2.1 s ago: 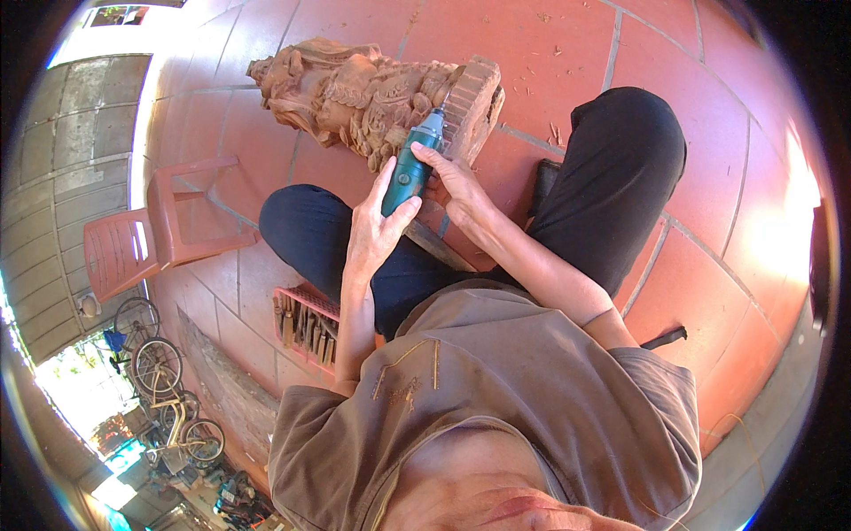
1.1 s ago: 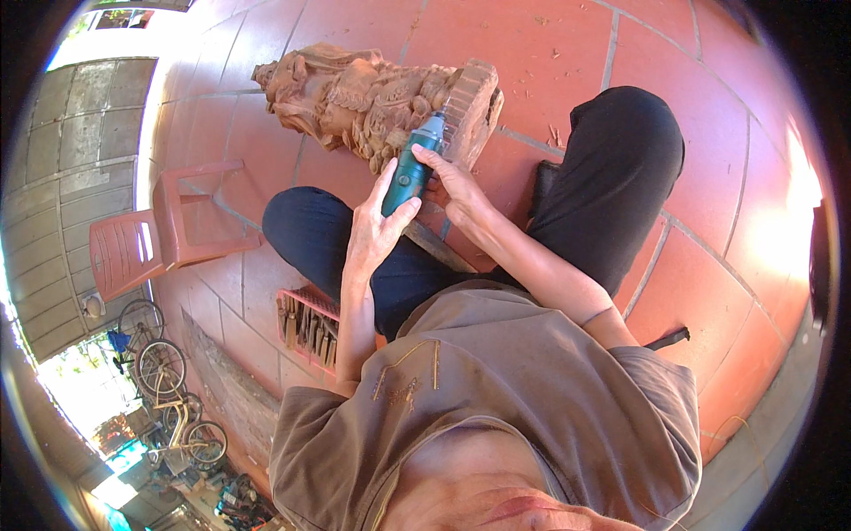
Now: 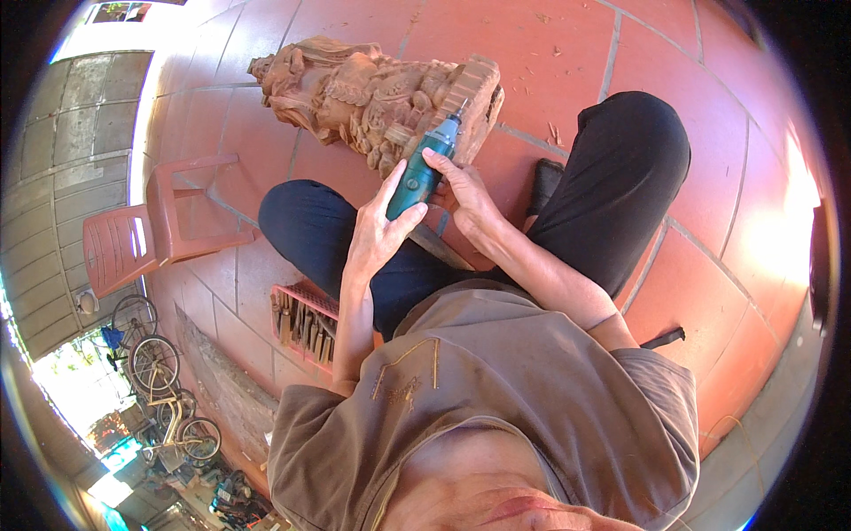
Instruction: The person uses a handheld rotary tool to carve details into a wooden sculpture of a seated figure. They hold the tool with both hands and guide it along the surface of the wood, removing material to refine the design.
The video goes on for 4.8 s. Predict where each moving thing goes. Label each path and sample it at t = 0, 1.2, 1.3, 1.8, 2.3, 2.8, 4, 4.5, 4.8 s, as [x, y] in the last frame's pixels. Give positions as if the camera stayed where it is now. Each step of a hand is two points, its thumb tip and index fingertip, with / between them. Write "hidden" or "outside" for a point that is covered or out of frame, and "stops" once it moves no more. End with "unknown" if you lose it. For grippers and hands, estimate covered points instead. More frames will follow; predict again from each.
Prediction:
teal rotary carving tool: [422, 170] [390, 134] [396, 139] [410, 144] [421, 149] stops
left hand: [424, 207]/[403, 164] [388, 174]/[372, 124] [396, 180]/[376, 127] [411, 181]/[392, 135] [420, 186]/[403, 138] stops
right hand: [427, 152]/[424, 161] [390, 111]/[392, 126] [395, 118]/[396, 132] [412, 124]/[407, 135] [421, 124]/[420, 137] stops

